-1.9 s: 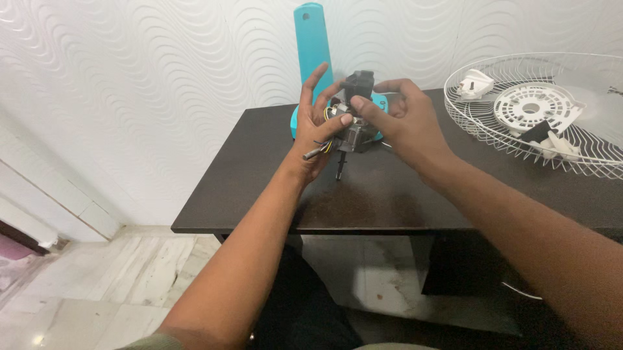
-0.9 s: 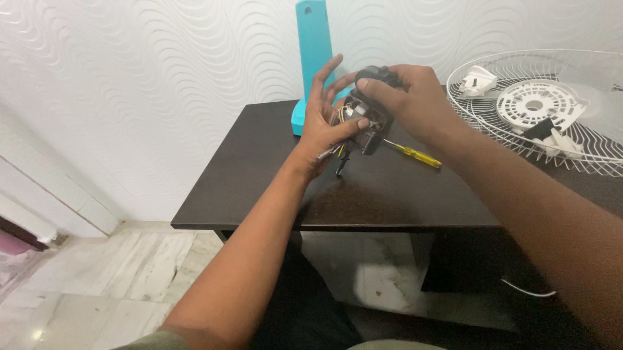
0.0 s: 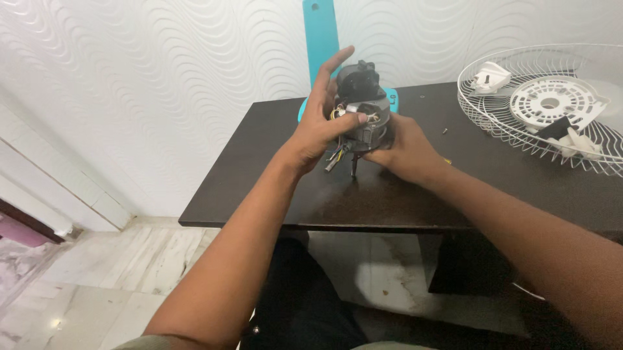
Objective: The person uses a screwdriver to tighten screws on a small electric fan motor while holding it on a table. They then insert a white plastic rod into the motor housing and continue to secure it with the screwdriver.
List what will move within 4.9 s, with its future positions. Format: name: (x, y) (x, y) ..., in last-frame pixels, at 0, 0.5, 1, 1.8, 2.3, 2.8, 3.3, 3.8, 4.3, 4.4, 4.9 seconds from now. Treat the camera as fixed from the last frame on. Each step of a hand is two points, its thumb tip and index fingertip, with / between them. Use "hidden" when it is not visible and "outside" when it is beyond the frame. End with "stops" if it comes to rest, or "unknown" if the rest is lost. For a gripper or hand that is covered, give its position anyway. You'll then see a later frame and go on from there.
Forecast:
metal fan motor with black gearbox: (361, 114) (364, 113) (366, 115) (327, 111) (350, 122) (343, 122) (322, 115) (318, 116) (322, 117) stops
left hand: (366, 121)/(350, 48) (361, 70)/(373, 60) (385, 130)/(385, 50) (339, 142)/(331, 71) (353, 151)/(360, 90) (353, 144)/(348, 88) (343, 130)/(304, 75) (341, 128)/(301, 84) (356, 128)/(305, 85) (356, 132)/(298, 80) (351, 133)/(316, 84)
right hand: (362, 155)/(361, 125) (362, 153)/(363, 126) (364, 155)/(367, 129) (376, 148)/(373, 131) (381, 132)/(375, 124) (389, 118)/(384, 109) (375, 135)/(373, 128) (378, 134)/(368, 127) (330, 121)/(330, 103) (332, 119)/(333, 104) (327, 115)/(329, 103)

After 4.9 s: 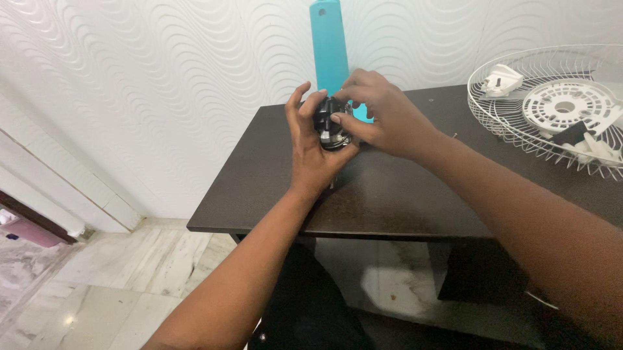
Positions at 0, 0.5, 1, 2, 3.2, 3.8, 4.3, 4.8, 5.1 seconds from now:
small metal screw: hidden hidden hidden (379, 134) (364, 108) (357, 115) (353, 119) hidden hidden
left hand: (358, 138)/(323, 90) (355, 139)/(326, 92) (360, 140)/(328, 91) (359, 140)/(339, 94) (362, 147)/(347, 98) (362, 147)/(345, 97) (361, 145)/(338, 95) stops
right hand: (334, 121)/(335, 109) (336, 124)/(338, 107) (339, 124)/(341, 107) (380, 130)/(383, 130) (366, 116)/(363, 105) (364, 119)/(363, 112) (359, 122)/(355, 113) (352, 122)/(352, 110) (354, 122)/(357, 115)

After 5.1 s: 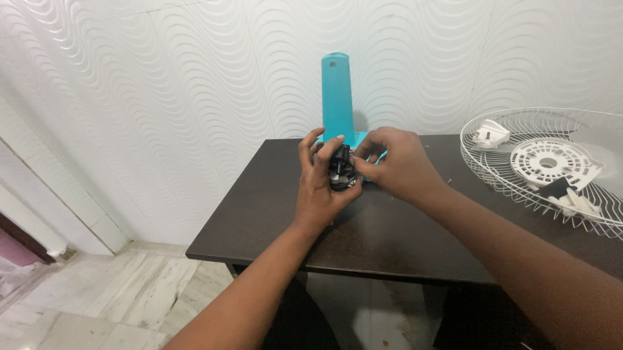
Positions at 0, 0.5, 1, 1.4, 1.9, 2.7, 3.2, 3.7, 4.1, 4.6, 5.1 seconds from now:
metal fan motor with black gearbox: (341, 168) (340, 168) (340, 168) (345, 169) (349, 172) (351, 174) (359, 175) (372, 179) stops
yellow-handled screwdriver: hidden hidden hidden (421, 201) (407, 156) (394, 164) (407, 172) (417, 191) (418, 190) (419, 192) (424, 192)
left hand: (359, 180)/(340, 137) (361, 180)/(340, 136) (360, 181)/(338, 136) (362, 184)/(348, 141) (363, 193)/(360, 148) (365, 194)/(363, 151) (360, 207)/(379, 161) (361, 206)/(398, 171) stops
right hand: (357, 162)/(359, 156) (353, 162)/(358, 153) (358, 161)/(367, 156) (423, 206)/(429, 201) (421, 159)/(414, 146) (399, 165)/(413, 165) (413, 173)/(430, 172) (425, 194)/(425, 190) (428, 194)/(429, 190) (428, 196)/(425, 185) (429, 211)/(440, 187)

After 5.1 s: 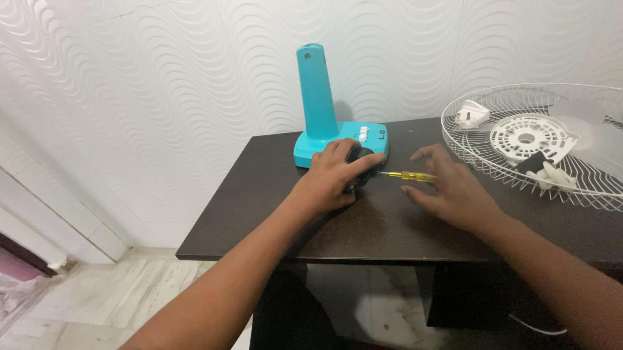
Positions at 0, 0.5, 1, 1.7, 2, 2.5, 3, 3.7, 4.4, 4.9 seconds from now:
metal fan motor with black gearbox: (357, 168) (358, 171) (357, 170) (358, 169) (357, 169) (359, 169) (360, 169) (349, 168) (338, 165) (358, 179)
yellow-handled screwdriver: (407, 176) (408, 181) (407, 180) (407, 179) (398, 178) (407, 179) (402, 176) (400, 160) (375, 149) (402, 181)
left hand: (350, 196)/(382, 156) (349, 196)/(384, 158) (348, 194)/(383, 159) (349, 192)/(383, 158) (351, 191)/(384, 158) (352, 192)/(385, 157) (353, 191)/(385, 157) (355, 196)/(363, 149) (358, 180)/(335, 134) (345, 213)/(382, 166)
right hand: (414, 194)/(424, 169) (409, 188)/(418, 177) (405, 188)/(416, 180) (408, 188)/(416, 172) (408, 182)/(416, 180) (402, 190)/(409, 170) (400, 184)/(404, 178) (401, 166)/(403, 160) (384, 151)/(379, 141) (398, 192)/(397, 179)

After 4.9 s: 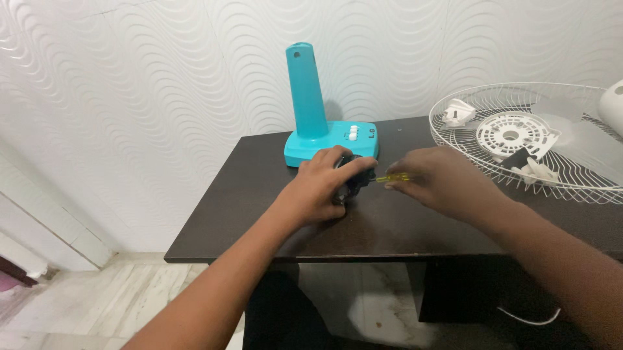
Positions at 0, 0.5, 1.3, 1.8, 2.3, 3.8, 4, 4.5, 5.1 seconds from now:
metal fan motor with black gearbox: (350, 177) (355, 177) (349, 178) (346, 182) (344, 181) (348, 172) (349, 173) (342, 170) (299, 157)
yellow-handled screwdriver: (393, 178) (400, 185) (391, 180) (391, 188) (388, 186) (406, 191) stops
left hand: (338, 212)/(373, 164) (339, 210)/(379, 163) (335, 210)/(377, 164) (334, 203)/(378, 171) (331, 204)/(377, 167) (339, 203)/(369, 150) (337, 205)/(370, 152) (336, 202)/(342, 154) (330, 169)/(290, 133)
right hand: (389, 189)/(389, 176) (394, 191)/(394, 182) (390, 186)/(396, 180) (391, 185)/(390, 180) (384, 185)/(389, 178) (429, 171)/(418, 164) (432, 163)/(420, 163) (406, 158)/(397, 151) (369, 156)/(359, 152)

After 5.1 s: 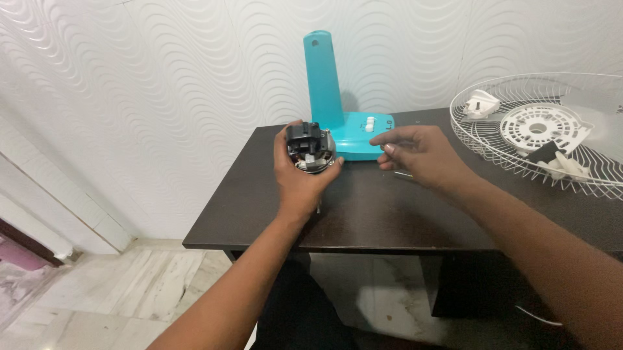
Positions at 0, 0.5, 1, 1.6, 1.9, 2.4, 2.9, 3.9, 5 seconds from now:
metal fan motor with black gearbox: (311, 148) (317, 152) (324, 155) (328, 156) (330, 156) (331, 157) (332, 158) (360, 155) (368, 159)
yellow-handled screwdriver: (404, 175) (404, 175) (404, 175) (404, 175) (404, 175) (404, 175) (404, 175) (438, 168) (432, 172)
small metal screw: (383, 146) (340, 145) hidden hidden hidden hidden hidden hidden hidden
left hand: (341, 160)/(302, 123) (347, 164)/(307, 123) (352, 170)/(317, 125) (349, 168)/(319, 125) (351, 171)/(321, 124) (350, 173)/(322, 125) (350, 174)/(323, 126) (358, 188)/(361, 136) (359, 185)/(370, 140)
right hand: (383, 148)/(372, 144) (348, 147)/(344, 141) (344, 156)/(345, 148) (350, 163)/(350, 155) (349, 162)/(352, 153) (350, 162)/(354, 154) (351, 161)/(356, 157) (442, 170)/(435, 160) (435, 172)/(432, 162)

